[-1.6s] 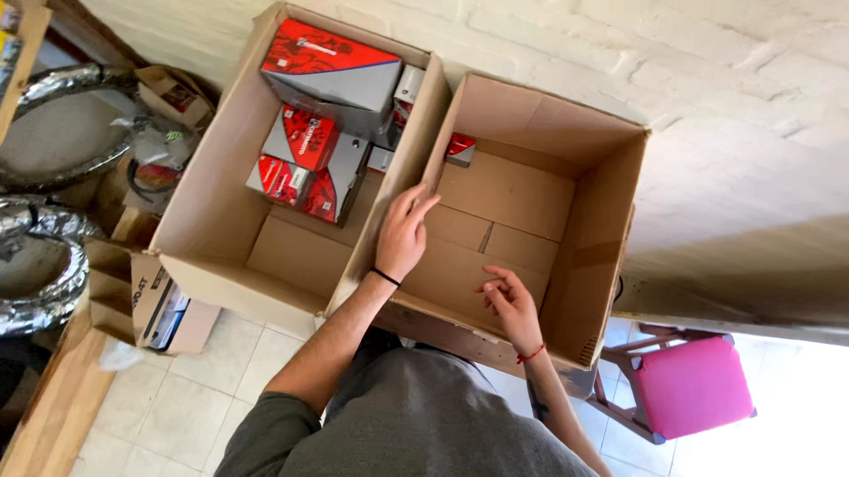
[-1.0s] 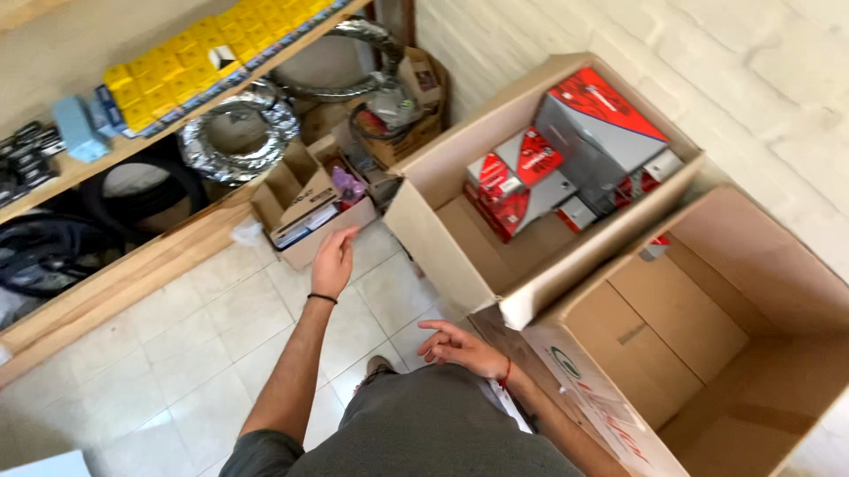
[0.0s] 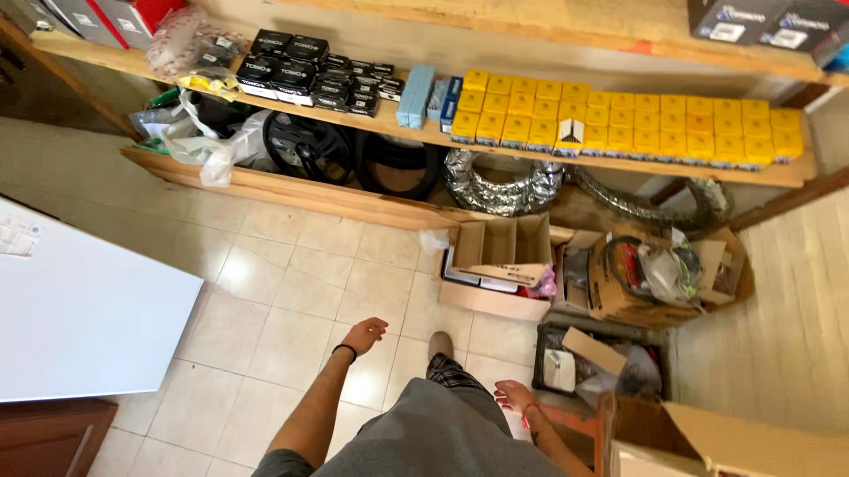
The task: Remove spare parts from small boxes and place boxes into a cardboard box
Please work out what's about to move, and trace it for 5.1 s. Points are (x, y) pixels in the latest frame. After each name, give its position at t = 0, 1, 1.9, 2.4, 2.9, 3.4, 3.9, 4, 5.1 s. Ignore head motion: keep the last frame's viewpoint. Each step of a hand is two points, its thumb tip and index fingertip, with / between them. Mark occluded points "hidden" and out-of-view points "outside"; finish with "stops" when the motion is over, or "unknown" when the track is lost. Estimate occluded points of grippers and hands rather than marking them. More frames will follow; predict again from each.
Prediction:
small red and grey parts box: hidden outside outside outside outside (361, 22) (397, 115) (401, 139) outside
left hand: (384, 326)/(390, 325) (320, 228)/(325, 229) (309, 167)/(318, 172) (323, 143)/(334, 151) (325, 124)/(331, 131) (323, 3)/(364, 1) (380, 84)/(404, 104) (385, 96)/(405, 124) (460, 452)/(502, 471)
right hand: (493, 381)/(492, 384) (406, 179)/(401, 183) outside outside outside (335, 14)/outside (364, 105)/(411, 104) (370, 128)/(419, 133) outside

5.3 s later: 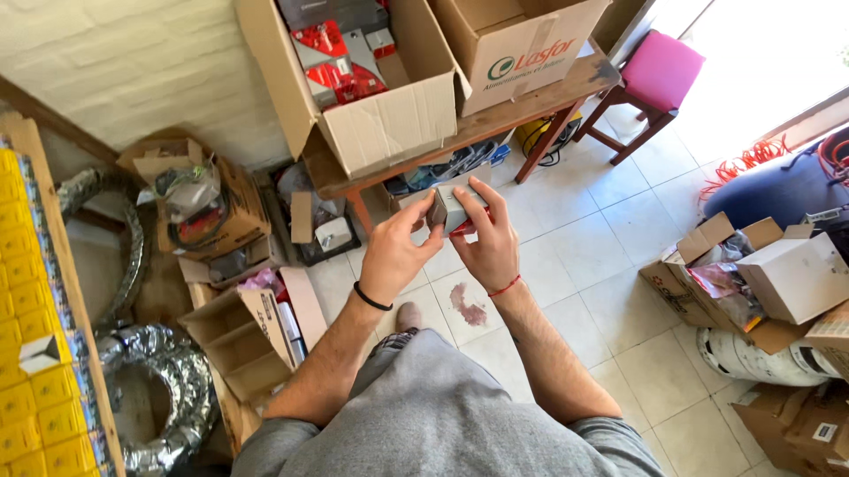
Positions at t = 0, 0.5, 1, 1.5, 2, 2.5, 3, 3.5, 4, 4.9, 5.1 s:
small red and grey parts box: (455, 209) (481, 126) (518, 43) (543, 16) outside outside outside outside outside outside outside
left hand: (440, 228)/(432, 195) (450, 98)/(454, 65) (516, 60)/(515, 18) (517, 32)/outside outside outside outside outside outside outside outside
right hand: (455, 225)/(457, 191) (460, 143)/(501, 105) (509, 79)/(535, 19) (546, 15)/outside outside outside outside outside outside outside outside

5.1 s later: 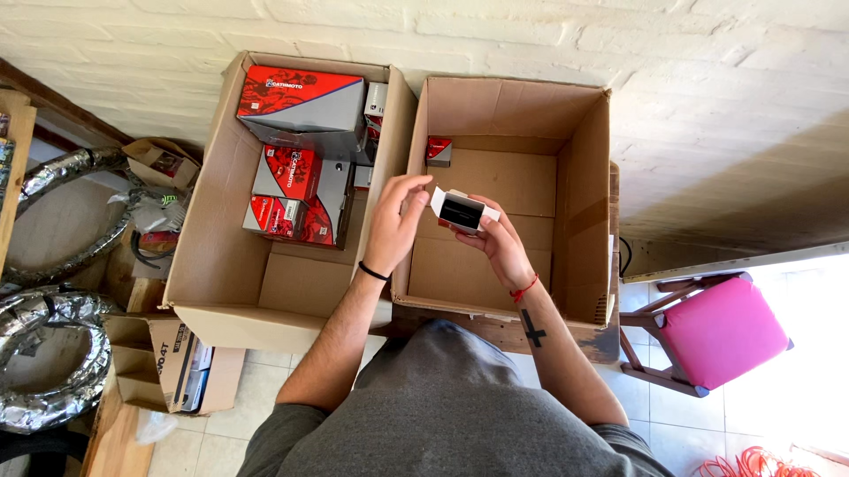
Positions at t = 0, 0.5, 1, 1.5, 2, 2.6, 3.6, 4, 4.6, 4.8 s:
small red and grey parts box: (463, 213) (457, 201) (454, 209) (460, 205) (460, 206) (451, 207) (465, 183) (461, 159) stops
left hand: (422, 193)/(430, 175) (451, 211)/(448, 193) (443, 201)/(451, 186) (446, 206)/(453, 191) (447, 203)/(451, 198) (444, 188)/(461, 181) (430, 208)/(433, 197) stops
right hand: (483, 218)/(471, 195) (497, 204)/(472, 187) (452, 224)/(462, 188) (450, 224)/(467, 180) (453, 226)/(467, 183) (452, 221)/(454, 201) (466, 182)/(477, 191) (472, 168)/(475, 176) (474, 177)/(474, 176) (450, 184)/(449, 183)

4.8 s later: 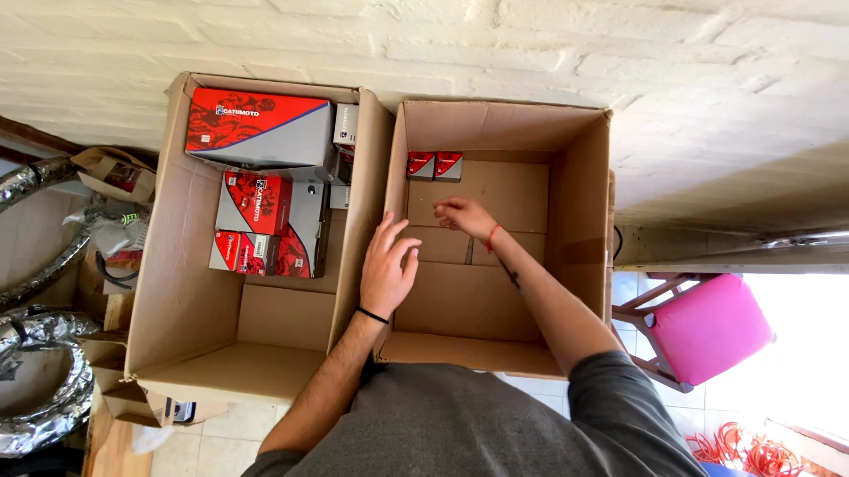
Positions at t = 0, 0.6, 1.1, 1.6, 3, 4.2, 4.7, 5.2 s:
left hand: (413, 250)/(417, 245) (398, 261)/(408, 254) (215, 435)/(220, 419) outside outside outside outside outside
right hand: (436, 209)/(435, 204) (472, 364)/(467, 364) (391, 438)/(382, 440) (414, 418)/(417, 417) outside outside outside outside

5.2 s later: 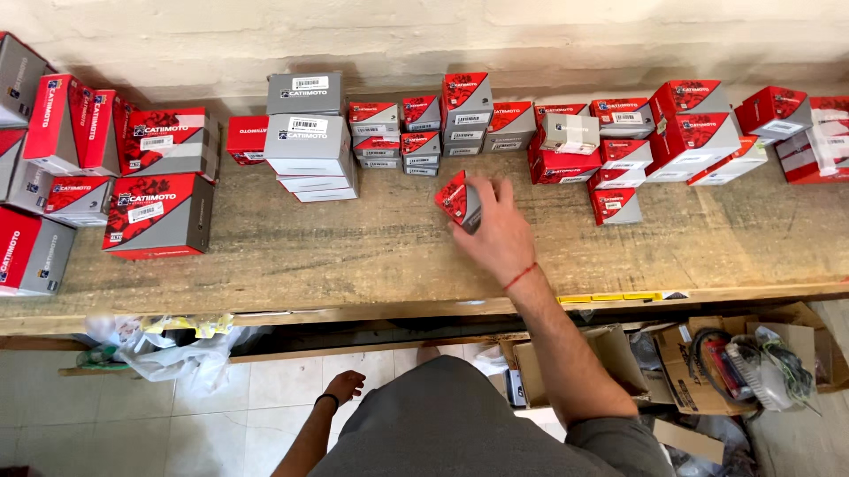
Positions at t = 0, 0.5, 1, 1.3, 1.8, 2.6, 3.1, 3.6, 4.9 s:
small red and grey parts box: (460, 201) (468, 301) (506, 392) (552, 463) outside outside outside outside outside
left hand: (364, 374)/(369, 378) (364, 376)/(368, 375) (457, 398)/(482, 374) outside/(557, 441) outside outside outside outside outside
right hand: (447, 227)/(469, 182) (454, 328)/(506, 288) (473, 433)/(555, 421) outside outside outside outside outside outside

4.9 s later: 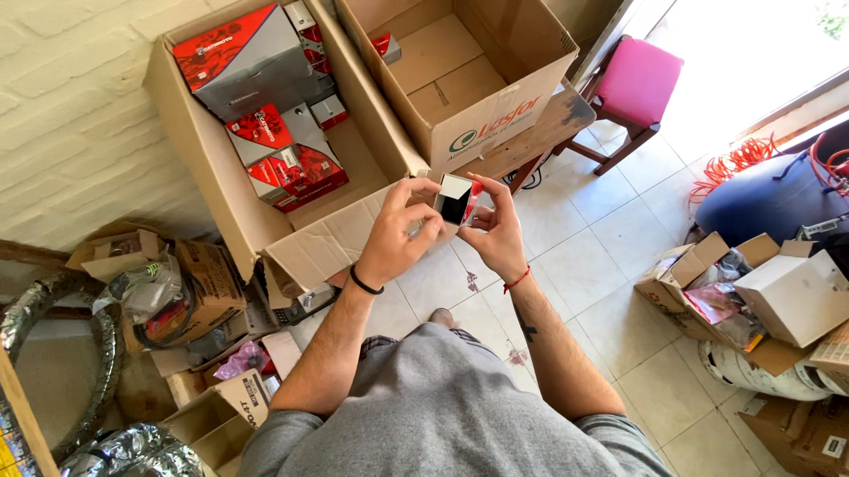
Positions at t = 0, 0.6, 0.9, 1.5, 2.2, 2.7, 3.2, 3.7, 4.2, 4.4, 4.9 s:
small red and grey parts box: (455, 200) (461, 154) (457, 119) (432, 64) (472, 8) (475, 31) (468, 22) (444, 27) (432, 17) (432, 25) (440, 13)
black cube-shaped spare part: (454, 207) (461, 152) (457, 119) (445, 76) (433, 33) (453, 10) (450, 8) (439, 9) (437, 20) (437, 28) (445, 17)
left hand: (441, 219)/(443, 228) (472, 183)/(460, 111) (460, 151)/(459, 84) (401, 57)/(430, 51) (441, 41)/(416, 8) (463, 11)/outside (464, 15)/outside (453, 15)/outside (423, 13)/(408, 5) outside (418, 10)/(422, 17)
right hand: (448, 227)/(477, 177) (464, 182)/(473, 121) (447, 154)/(464, 88) (453, 71)/(421, 46) (472, 35)/outside (475, 59)/(475, 5) (469, 52)/(469, 3) (447, 56)/(446, 11) (432, 56)/(434, 10) (433, 52)/(436, 12) (453, 38)/outside

